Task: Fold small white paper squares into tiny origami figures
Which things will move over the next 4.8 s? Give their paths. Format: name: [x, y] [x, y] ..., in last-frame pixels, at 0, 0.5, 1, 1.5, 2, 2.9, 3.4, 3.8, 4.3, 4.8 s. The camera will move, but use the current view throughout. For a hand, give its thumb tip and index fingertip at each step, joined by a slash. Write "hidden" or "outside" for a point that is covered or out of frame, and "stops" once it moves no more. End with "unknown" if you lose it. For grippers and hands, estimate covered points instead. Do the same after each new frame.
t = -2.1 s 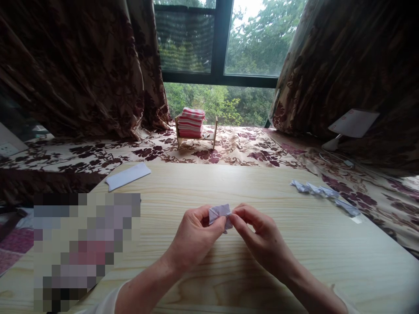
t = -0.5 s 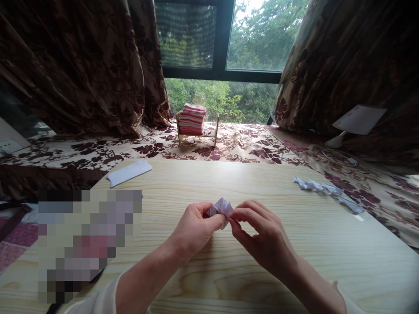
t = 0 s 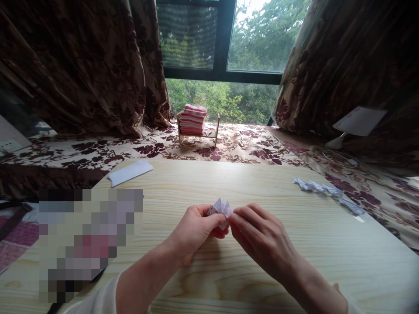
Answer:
small folded white paper: [221, 211] [219, 211] [223, 206] [225, 211] [229, 220] [226, 212] [225, 215] [229, 212] [235, 229] [229, 213]
left hand: [230, 220]/[230, 224] [230, 212]/[228, 220] [230, 207]/[230, 216] [233, 211]/[235, 219] [236, 215]/[237, 226] [232, 209]/[233, 218] [235, 215]/[235, 222] [233, 207]/[237, 218] [244, 219]/[239, 238] [234, 210]/[236, 218]
right hand: [234, 223]/[227, 228] [233, 227]/[224, 227] [231, 213]/[229, 223] [234, 213]/[234, 226] [235, 208]/[232, 217] [237, 207]/[237, 220] [232, 211]/[234, 222] [237, 205]/[236, 217] [231, 212]/[234, 222] [237, 204]/[238, 219]

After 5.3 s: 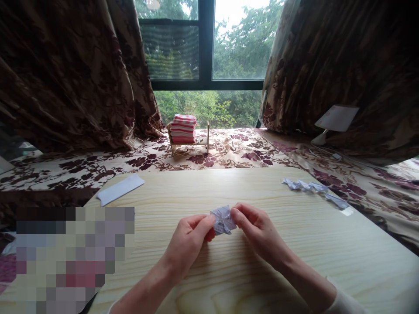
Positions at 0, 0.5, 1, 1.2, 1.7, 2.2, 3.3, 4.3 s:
small folded white paper: [223, 220] [222, 217] [217, 223] [218, 224] [226, 239] [219, 218] [222, 215] [214, 216]
left hand: [217, 216]/[217, 237] [223, 222]/[222, 235] [223, 221]/[225, 227] [224, 226]/[226, 232] [231, 234]/[231, 247] [217, 214]/[221, 227] [214, 211]/[224, 233] [215, 215]/[221, 229]
right hand: [230, 209]/[232, 224] [222, 223]/[226, 236] unknown

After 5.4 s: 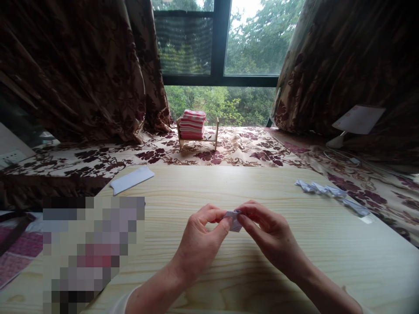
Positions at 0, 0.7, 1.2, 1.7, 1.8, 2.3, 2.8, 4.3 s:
small folded white paper: [233, 221] [231, 222] [230, 224] [228, 227] [228, 227] [228, 226] [226, 217] [226, 211]
left hand: [233, 217]/[241, 218] [233, 216]/[242, 217] [230, 215]/[241, 224] [227, 214]/[234, 232] [227, 215]/[233, 233] [226, 213]/[226, 232] [222, 208]/[224, 227] [223, 207]/[223, 215]
right hand: [240, 216]/[236, 213] [239, 218]/[238, 219] [240, 223]/[231, 216] [240, 225]/[225, 217] [240, 225]/[225, 217] [240, 226]/[225, 220] [245, 215]/[238, 215] [239, 226]/[227, 218]

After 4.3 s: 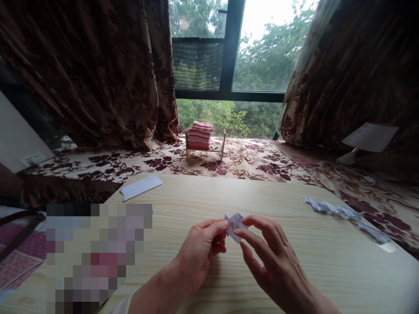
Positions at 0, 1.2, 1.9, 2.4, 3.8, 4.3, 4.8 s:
small folded white paper: [235, 226] [241, 241] [240, 243] [240, 245] [242, 245] [246, 239] [244, 247]
left hand: [232, 222]/[232, 230] [243, 239]/[254, 240] [239, 237]/[243, 251] [238, 234]/[238, 253] [241, 233]/[244, 251] [240, 230]/[245, 248] [241, 238]/[239, 257]
right hand: [248, 243]/[236, 233] [251, 239]/[243, 235] [249, 242]/[237, 239] [251, 244]/[236, 238] [247, 239]/[246, 245] [256, 226]/[247, 240] [251, 233]/[245, 240]

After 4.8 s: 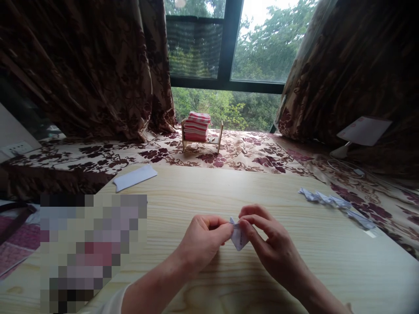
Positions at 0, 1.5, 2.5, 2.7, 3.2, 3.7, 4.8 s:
small folded white paper: [238, 235] [236, 220] [235, 216] [238, 218] [239, 219] [234, 208] [238, 209]
left hand: [236, 226]/[233, 244] [236, 222]/[234, 241] [231, 217]/[232, 235] [232, 219]/[235, 232] [230, 219]/[235, 231] [227, 211]/[228, 227] [233, 216]/[236, 225]
right hand: [246, 221]/[239, 228] [246, 223]/[242, 228] [246, 221]/[244, 222] [244, 221]/[242, 210] [243, 224]/[244, 217] [245, 215]/[242, 219] [239, 216]/[234, 217]

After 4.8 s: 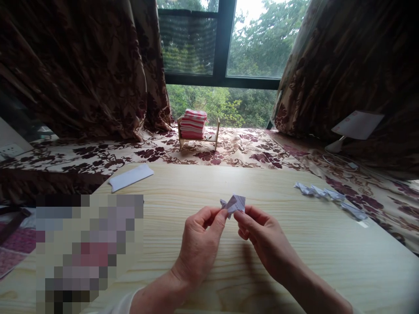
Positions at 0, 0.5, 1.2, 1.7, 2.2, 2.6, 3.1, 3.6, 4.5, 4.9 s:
small folded white paper: [234, 205] [236, 208] [234, 211] [231, 211] [235, 217] [234, 220] [231, 220] [231, 223] [234, 226] [238, 224]
left hand: [229, 212]/[232, 221] [232, 218]/[235, 232] [235, 219]/[230, 233] [231, 219]/[230, 231] [233, 220]/[237, 224] [231, 221]/[236, 235] [231, 219]/[235, 235] [229, 212]/[235, 231] [229, 217]/[233, 238] [229, 215]/[231, 236]
right hand: [234, 211]/[230, 213] [233, 214]/[230, 219] [238, 210]/[242, 226] [239, 215]/[238, 199] [238, 220]/[235, 211] [239, 220]/[235, 218] [238, 223]/[227, 217] [238, 224]/[225, 218] [237, 221]/[237, 228] [243, 211]/[241, 227]

